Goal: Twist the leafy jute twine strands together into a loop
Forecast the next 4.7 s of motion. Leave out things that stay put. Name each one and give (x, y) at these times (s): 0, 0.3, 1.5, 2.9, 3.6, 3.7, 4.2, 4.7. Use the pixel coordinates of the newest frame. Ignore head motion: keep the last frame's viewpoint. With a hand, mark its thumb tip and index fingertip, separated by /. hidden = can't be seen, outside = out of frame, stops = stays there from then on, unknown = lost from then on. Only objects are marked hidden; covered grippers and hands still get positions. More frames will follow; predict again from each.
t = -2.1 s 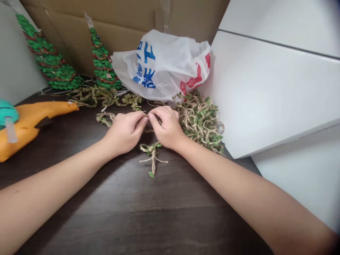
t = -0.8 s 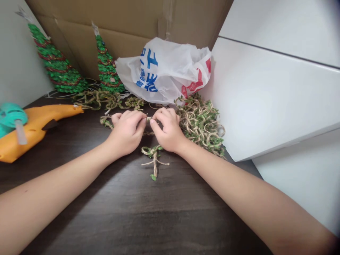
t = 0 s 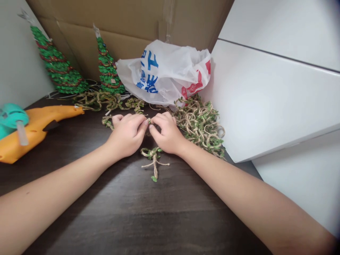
left hand: (146, 123)/(143, 131) (147, 124)/(145, 132) (145, 120)/(146, 125) (148, 128)/(144, 134) (148, 123)/(144, 129) (149, 124)/(143, 132) stops
right hand: (150, 126)/(152, 132) (151, 124)/(152, 127) (152, 120)/(152, 126) (149, 122)/(159, 134) (157, 114)/(156, 120) (163, 110)/(161, 116) (153, 116)/(152, 121) (150, 123)/(152, 126)

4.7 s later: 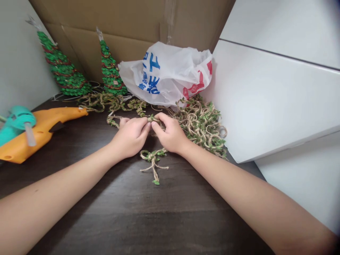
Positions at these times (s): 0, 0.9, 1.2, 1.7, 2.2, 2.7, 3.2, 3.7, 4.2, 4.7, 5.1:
left hand: (151, 124)/(145, 134) (151, 125)/(148, 133) (150, 122)/(147, 131) (151, 124)/(145, 133) (151, 125)/(145, 133) (149, 124)/(150, 126) (149, 123)/(150, 126) (152, 125)/(148, 133) (151, 124)/(148, 133) (151, 126)/(145, 134) (147, 122)/(147, 128)
right hand: (152, 123)/(154, 127) (157, 116)/(157, 120) (154, 119)/(155, 128) (153, 125)/(156, 133) (166, 119)/(168, 129) (156, 123)/(153, 117) (154, 122)/(153, 127) (154, 121)/(153, 128) (153, 123)/(153, 131) (152, 121)/(163, 131) (160, 117)/(155, 114)

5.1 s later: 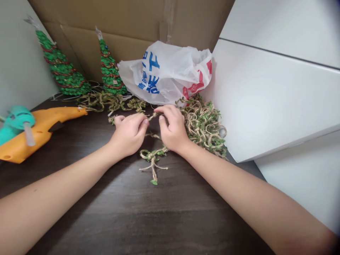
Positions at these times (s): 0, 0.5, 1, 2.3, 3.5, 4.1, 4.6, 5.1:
leafy jute twine strand: (151, 118) (153, 120) (151, 122) (149, 127) (154, 138) (154, 138) (147, 116) (152, 126)
left hand: (147, 121)/(147, 128) (152, 124)/(151, 130) (152, 126)/(147, 134) (141, 128)/(141, 119) (146, 128)/(148, 127) (145, 129)/(148, 127) (136, 118)/(143, 117) (150, 129)/(159, 115)
right hand: (160, 117)/(154, 114) (156, 117)/(155, 124) (155, 122)/(153, 128) (154, 129)/(157, 126) (205, 70)/(195, 89) (151, 144)/(163, 142) (154, 120)/(149, 117) (152, 130)/(145, 125)

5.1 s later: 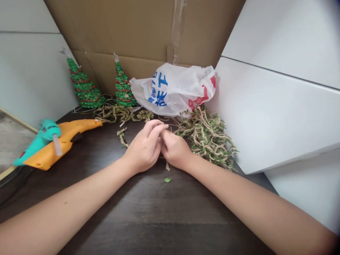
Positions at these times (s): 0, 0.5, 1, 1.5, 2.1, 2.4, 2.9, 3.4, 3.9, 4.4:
leafy jute twine strand: (161, 136) (159, 131) (160, 135) (157, 136) (159, 133) (158, 131) (159, 131) (159, 129) (158, 128) (159, 132)
left hand: (159, 140)/(168, 127) (152, 134)/(157, 135) (153, 138)/(156, 141) (157, 139)/(157, 143) (158, 133)/(158, 138) (155, 132)/(158, 133) (159, 134)/(158, 138) (159, 132)/(152, 142) (156, 131)/(152, 140) (155, 135)/(160, 128)
right hand: (161, 140)/(155, 136) (164, 134)/(159, 131) (166, 137)/(160, 133) (159, 137)/(166, 144) (160, 134)/(161, 141) (159, 134)/(161, 140) (162, 131)/(162, 137) (161, 131)/(163, 139) (162, 131)/(159, 135) (161, 138)/(155, 128)

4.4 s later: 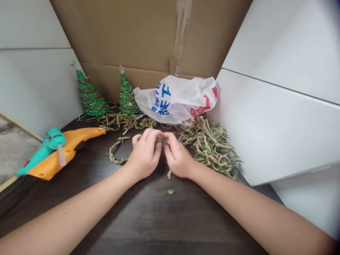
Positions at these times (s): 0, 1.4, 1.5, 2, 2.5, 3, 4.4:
left hand: (158, 144)/(164, 137) (162, 143)/(161, 152) (163, 144)/(162, 152) (162, 143)/(159, 152) (161, 143)/(160, 150) (158, 140)/(159, 140) (158, 144)/(163, 142)
right hand: (164, 147)/(158, 137) (166, 140)/(164, 146) (165, 142)/(164, 147) (164, 146)/(163, 152) (167, 140)/(165, 138) (169, 136)/(168, 137) (165, 143)/(169, 150)

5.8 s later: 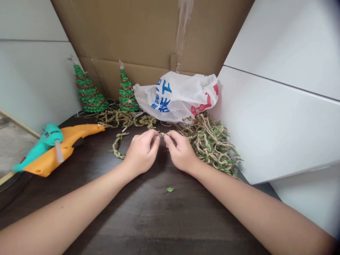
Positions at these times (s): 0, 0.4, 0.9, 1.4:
left hand: (159, 138)/(160, 141) (165, 143)/(161, 151) stops

